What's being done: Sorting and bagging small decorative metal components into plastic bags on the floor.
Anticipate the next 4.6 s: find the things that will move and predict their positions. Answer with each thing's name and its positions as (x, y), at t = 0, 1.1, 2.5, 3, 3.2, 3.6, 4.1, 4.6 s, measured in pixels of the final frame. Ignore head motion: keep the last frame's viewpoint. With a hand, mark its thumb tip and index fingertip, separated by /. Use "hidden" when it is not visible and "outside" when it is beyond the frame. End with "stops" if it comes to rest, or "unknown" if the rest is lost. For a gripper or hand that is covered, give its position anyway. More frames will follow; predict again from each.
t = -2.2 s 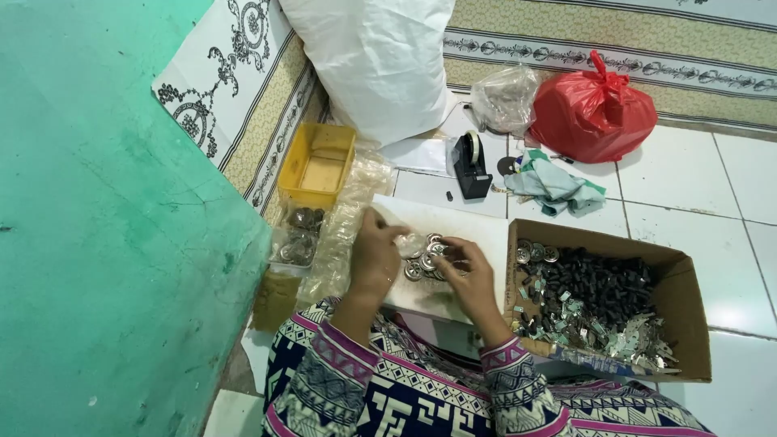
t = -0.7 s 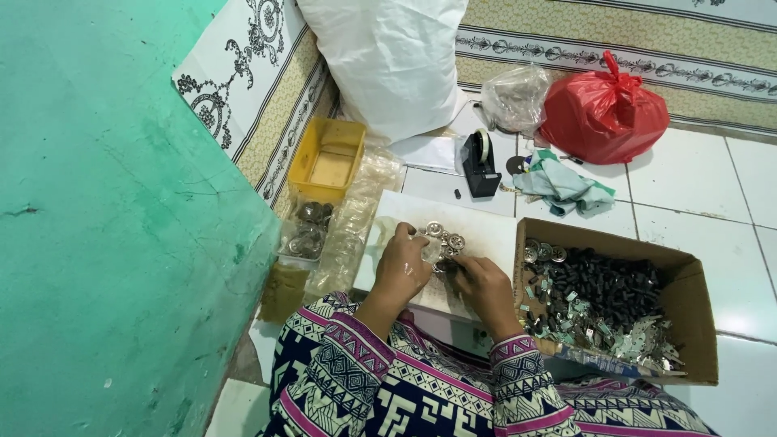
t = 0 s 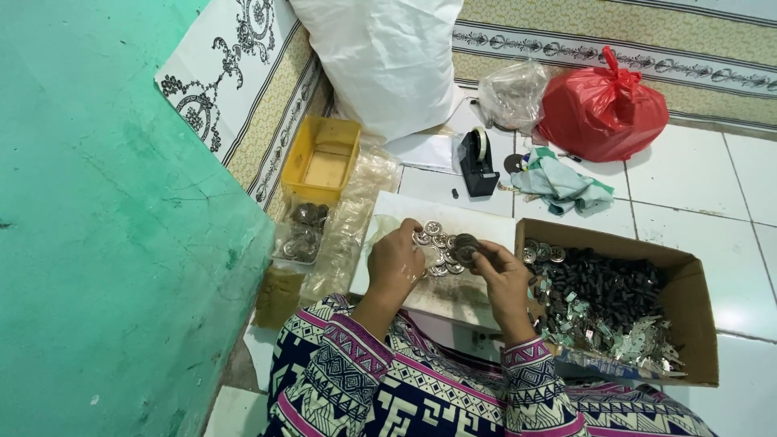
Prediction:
small clear plastic bag: hidden (430, 241) (412, 254) (417, 249) (422, 252) (423, 251) (417, 255) (411, 249)
stack of round metal ornaments: (442, 263) (442, 263) (439, 263) (444, 258) (447, 260) (461, 238) (435, 254) hidden
left hand: (415, 251)/(418, 232) (434, 230)/(423, 213) (414, 255)/(394, 241) (408, 243)/(397, 243) (417, 248)/(408, 249) (418, 246)/(411, 247) (425, 248)/(418, 246) (402, 232)/(402, 229)
right hand: (475, 256)/(476, 242) (451, 250)/(449, 220) (440, 273)/(439, 255) (455, 268)/(451, 249) (455, 269)/(451, 251) (469, 247)/(469, 228) (438, 265)/(436, 244) (426, 234)/(431, 213)

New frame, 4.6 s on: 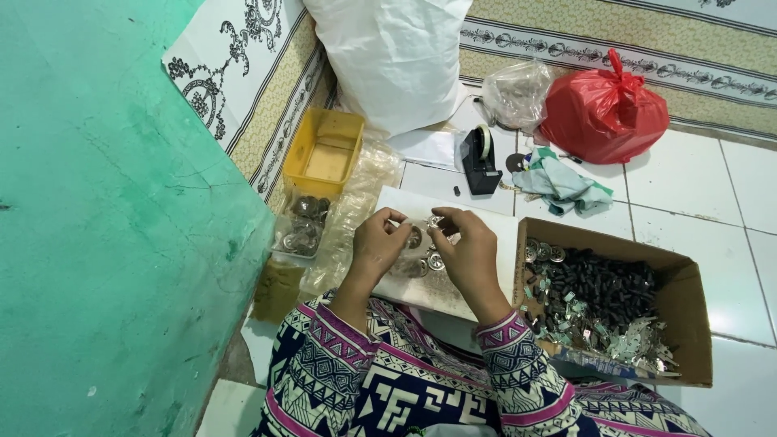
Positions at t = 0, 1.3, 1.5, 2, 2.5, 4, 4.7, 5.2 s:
small clear plastic bag: (414, 246) (412, 252) (415, 251) (413, 251) (405, 255) (397, 227) (404, 235) (404, 241)
stack of round metal ornaments: (435, 223) (436, 255) (446, 253) (452, 222) (419, 225) hidden hidden hidden
left hand: (405, 229)/(405, 226) (413, 227)/(411, 225) (415, 227)/(411, 225) (416, 226)/(415, 223) (406, 226)/(411, 217) (382, 207)/(385, 209) (398, 210)/(398, 213) (398, 212)/(396, 216)
right hand: (431, 232)/(436, 211) (440, 260)/(436, 250) (454, 253)/(449, 238) (460, 223)/(460, 205) (422, 236)/(408, 204) (424, 272)/(422, 248) (429, 272)/(427, 229) (435, 272)/(429, 255)

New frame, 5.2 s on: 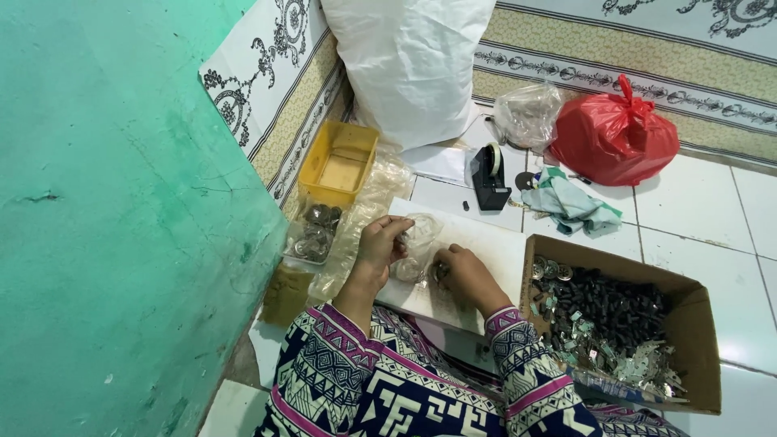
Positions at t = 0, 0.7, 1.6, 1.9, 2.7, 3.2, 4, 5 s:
small clear plastic bag: (415, 250) (425, 257) (422, 263) (424, 262) (444, 253) (460, 281) (459, 285) (459, 272)
stack of round metal ornaments: (441, 271) (479, 239) hidden hidden hidden hidden hidden hidden
left hand: (410, 221)/(409, 225) (426, 227)/(426, 231) (428, 228)/(425, 228) (427, 229)/(425, 231) (424, 288)/(428, 241) (450, 299)/(435, 285) (476, 258)/(469, 242) (466, 238)/(467, 240)
right hand: (444, 282)/(438, 265) (470, 239)/(483, 232) (438, 249)/(431, 232) (445, 260)/(439, 242) (472, 244)/(476, 235) (494, 235)/(508, 214) (496, 195)/(517, 185) (473, 197)/(474, 187)

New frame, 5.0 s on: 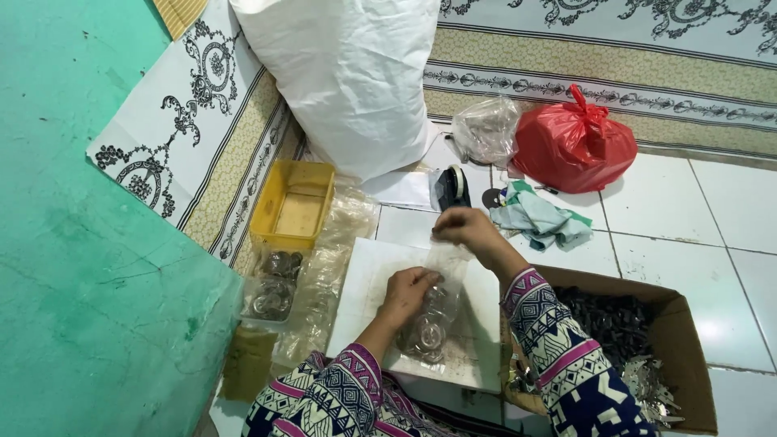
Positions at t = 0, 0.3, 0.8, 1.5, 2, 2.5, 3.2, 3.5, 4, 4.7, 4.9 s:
small clear plastic bag: (432, 317) (430, 320) (428, 323) (426, 320) (423, 325) (413, 328) (421, 323) stops
left hand: (435, 279)/(436, 280) (432, 272)/(429, 265) (424, 265)/(422, 257) (427, 279)/(423, 254) (402, 286)/(419, 287) (409, 305)/(412, 284) (404, 299)/(412, 284) stops
right hand: (436, 236)/(436, 224) (445, 265)/(448, 255) (451, 269)/(454, 257) (447, 282)/(454, 273) (463, 297)/(449, 283) (399, 361)/(420, 300) (469, 198)/(470, 200) (465, 199)/(466, 203) (472, 209)/(476, 215) (476, 224)/(482, 229) (477, 220)/(474, 229)

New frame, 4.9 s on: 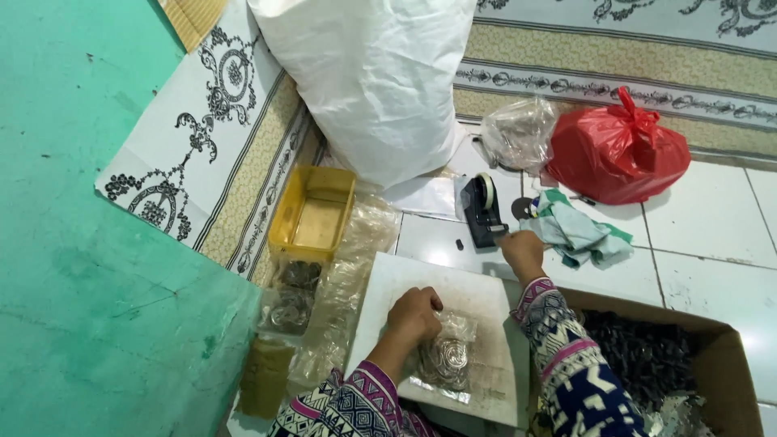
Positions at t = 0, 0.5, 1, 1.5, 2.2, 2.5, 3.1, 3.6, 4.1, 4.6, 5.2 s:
small clear plastic bag: (446, 357) (446, 353) (443, 343) (446, 345) (468, 317) (456, 323) (470, 318) (426, 287) (318, 272) (301, 277) (287, 276)
strip of clear tape: (499, 234) (448, 321) (453, 333) hidden hidden hidden hidden hidden hidden hidden hidden
left hand: (430, 324)/(437, 312) (440, 323)/(436, 314) (433, 321)/(436, 311) (435, 323)/(437, 314) (467, 332)/(473, 316) (414, 304)/(426, 283) (462, 322)/(445, 302) (420, 308)/(398, 274) (270, 275)/(257, 284) (285, 274)/(266, 272) (323, 274)/(324, 261)
right hand: (509, 239)/(506, 249) (453, 326)/(453, 328) (453, 336)/(456, 335) (450, 332)/(472, 324) (469, 351)/(488, 341) (458, 376)/(464, 360) (464, 345)/(486, 334) (439, 313)/(443, 295) (323, 278)/(331, 267) (300, 285)/(294, 273) (329, 293)/(327, 269)

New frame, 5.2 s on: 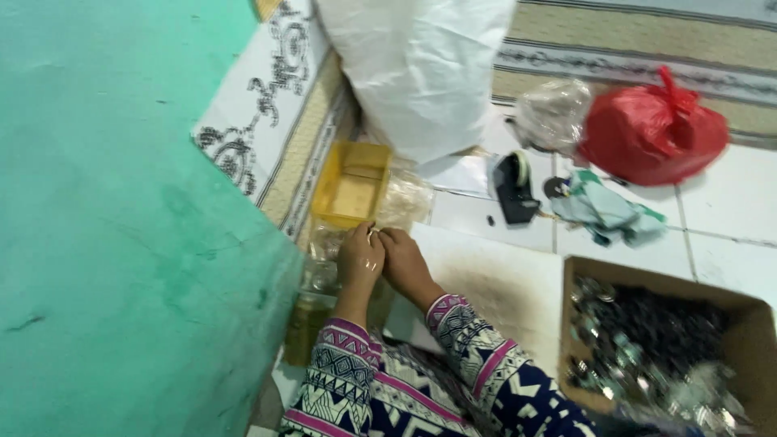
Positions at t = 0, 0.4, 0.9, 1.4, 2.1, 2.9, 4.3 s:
handful of silver metal discs: (591, 291) (591, 291) (591, 291) (600, 294) (610, 298) (611, 322) (483, 294)
left hand: (373, 237)/(373, 226) (521, 286)/(525, 271) (601, 343)/(602, 329) (578, 295)/(587, 276) (571, 301)/(580, 294) (597, 321)/(583, 306) (536, 304)/(543, 293)
right hand: (378, 254)/(376, 233) (539, 305)/(534, 286) (610, 329)/(610, 313) (606, 304)/(609, 285) (602, 301)/(604, 292) (619, 325)/(616, 308) (595, 312)/(591, 298)

